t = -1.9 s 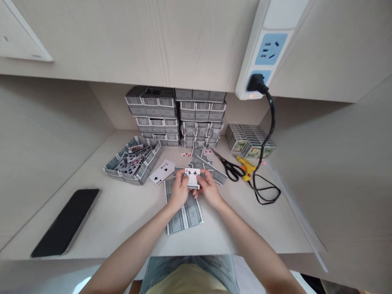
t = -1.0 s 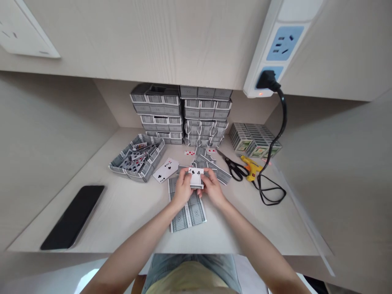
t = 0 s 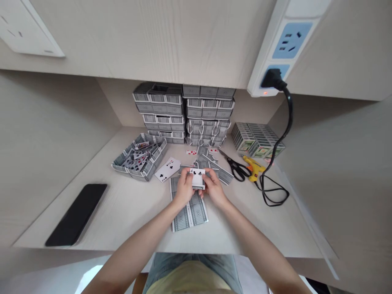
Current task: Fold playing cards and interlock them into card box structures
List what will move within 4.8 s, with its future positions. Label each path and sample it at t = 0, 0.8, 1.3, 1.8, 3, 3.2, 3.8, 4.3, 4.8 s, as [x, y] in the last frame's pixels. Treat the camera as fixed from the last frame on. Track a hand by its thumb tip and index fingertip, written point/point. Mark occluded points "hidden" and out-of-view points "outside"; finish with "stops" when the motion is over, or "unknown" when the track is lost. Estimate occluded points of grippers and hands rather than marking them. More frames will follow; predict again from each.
folded pair of playing cards: [198, 178] [198, 178] [198, 179] [195, 180] [195, 183] [196, 186] [198, 188] stops
left hand: [194, 174]/[194, 172] [194, 174]/[195, 172] [194, 174]/[194, 173] [188, 175]/[189, 177] [190, 176]/[193, 177] [192, 177]/[195, 179] [196, 180]/[197, 181] [198, 176]/[198, 180] [197, 179]/[199, 176]
right hand: [202, 175]/[202, 173] [202, 175]/[202, 173] [203, 176]/[202, 174] [201, 177]/[199, 176] [202, 176]/[199, 176] [201, 176]/[191, 185] stops

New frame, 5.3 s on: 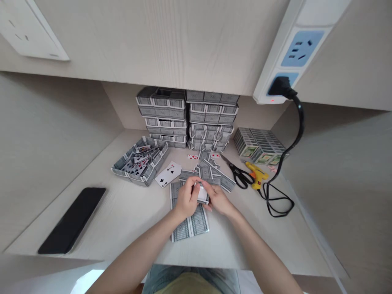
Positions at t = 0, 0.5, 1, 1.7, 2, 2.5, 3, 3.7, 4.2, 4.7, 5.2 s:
folded pair of playing cards: [203, 194] [204, 194] [203, 193] [202, 195] [202, 194] [203, 195] [203, 193] [201, 187] stops
left hand: [199, 187]/[201, 182] [201, 184]/[199, 193] [198, 180]/[199, 190] [200, 180]/[198, 191] [201, 183]/[198, 193] [201, 183]/[200, 192] [199, 181]/[199, 191] [197, 178]/[194, 188] [197, 182]/[198, 173] [196, 181]/[200, 177] [195, 182]/[201, 177]
right hand: [203, 183]/[203, 201] [204, 183]/[205, 200] [207, 181]/[204, 200] [205, 182]/[205, 198] [203, 183]/[204, 197] [205, 181]/[204, 198] [207, 180]/[203, 196] [201, 185]/[201, 187] [205, 182]/[202, 183] [205, 184]/[203, 184] [204, 187]/[206, 183]

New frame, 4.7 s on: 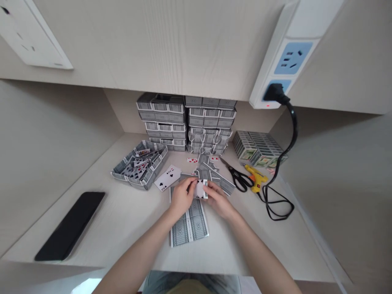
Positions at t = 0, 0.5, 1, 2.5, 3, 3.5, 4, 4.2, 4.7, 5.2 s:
left hand: [195, 184]/[199, 180] [195, 185]/[200, 180] [194, 181]/[191, 178] [199, 199]/[199, 198] [207, 201]/[202, 199] [203, 189]/[206, 183] [197, 191]/[200, 175] [196, 192]/[203, 176] stops
right hand: [205, 187]/[202, 187] [204, 190]/[205, 186] [214, 180]/[209, 177] [203, 189]/[201, 182] [205, 190]/[206, 177] [201, 197]/[205, 176] [206, 185]/[207, 178] [206, 186]/[206, 181] [204, 188]/[206, 185] [204, 188]/[208, 188]

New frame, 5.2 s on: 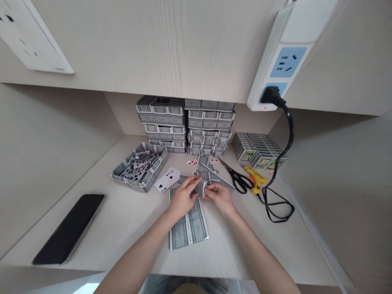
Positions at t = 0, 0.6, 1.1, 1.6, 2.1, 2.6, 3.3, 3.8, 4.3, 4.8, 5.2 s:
folded pair of playing cards: [200, 188] [203, 188] [200, 186] [201, 188] [200, 194] [200, 193] [199, 191] [214, 178] stops
two of clubs card: [167, 180] [167, 180] [167, 180] [167, 180] [167, 180] [167, 180] [167, 180] [167, 180] [171, 176] [190, 178] [206, 183]
left hand: [193, 194]/[202, 180] [198, 196]/[205, 181] [199, 194]/[202, 177] [203, 197]/[204, 180] [201, 190]/[198, 193] [198, 188]/[196, 197] [197, 186]/[192, 197] [179, 182]/[180, 173] [172, 183]/[172, 171] [193, 185]/[192, 171] [184, 180]/[188, 170]
right hand: [204, 189]/[207, 190] [204, 188]/[209, 191] [201, 192]/[201, 181] [203, 188]/[203, 189] [204, 186]/[204, 196] [205, 189]/[205, 198] [204, 185]/[203, 189] [218, 178]/[221, 175] [217, 180]/[217, 179] [207, 184]/[205, 181] [211, 181]/[211, 188]

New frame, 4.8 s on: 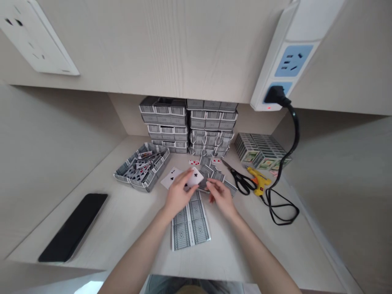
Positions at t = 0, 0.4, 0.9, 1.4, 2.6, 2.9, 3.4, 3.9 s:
two of clubs card: [192, 179] [208, 184] [208, 184] [208, 185] [208, 186] [206, 187] [204, 187] [202, 191]
ace of clubs card: [171, 178] [171, 178] [175, 174] [177, 173] [201, 186] [200, 188] [201, 189] [201, 192]
left hand: [195, 186]/[194, 171] [186, 180]/[190, 171] [176, 179]/[173, 169] [181, 176]/[175, 168] [197, 185]/[199, 175] [199, 187]/[198, 183] [198, 185]/[198, 185] [199, 187]/[196, 187]
right hand: [209, 185]/[207, 182] [213, 182]/[214, 189] [213, 182]/[212, 185] [211, 184]/[214, 184] [207, 187]/[208, 185] [206, 186]/[208, 187] [207, 186]/[207, 188] [207, 187]/[206, 191]

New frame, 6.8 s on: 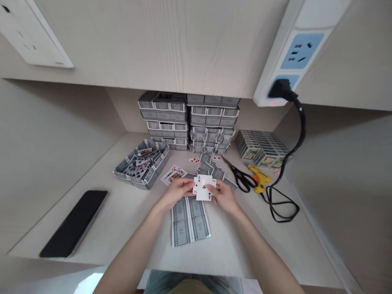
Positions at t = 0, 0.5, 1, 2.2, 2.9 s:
left hand: [198, 185]/[199, 184] [201, 189]/[203, 185] [202, 189]/[199, 188] [202, 188]/[195, 191] [197, 183]/[195, 194]

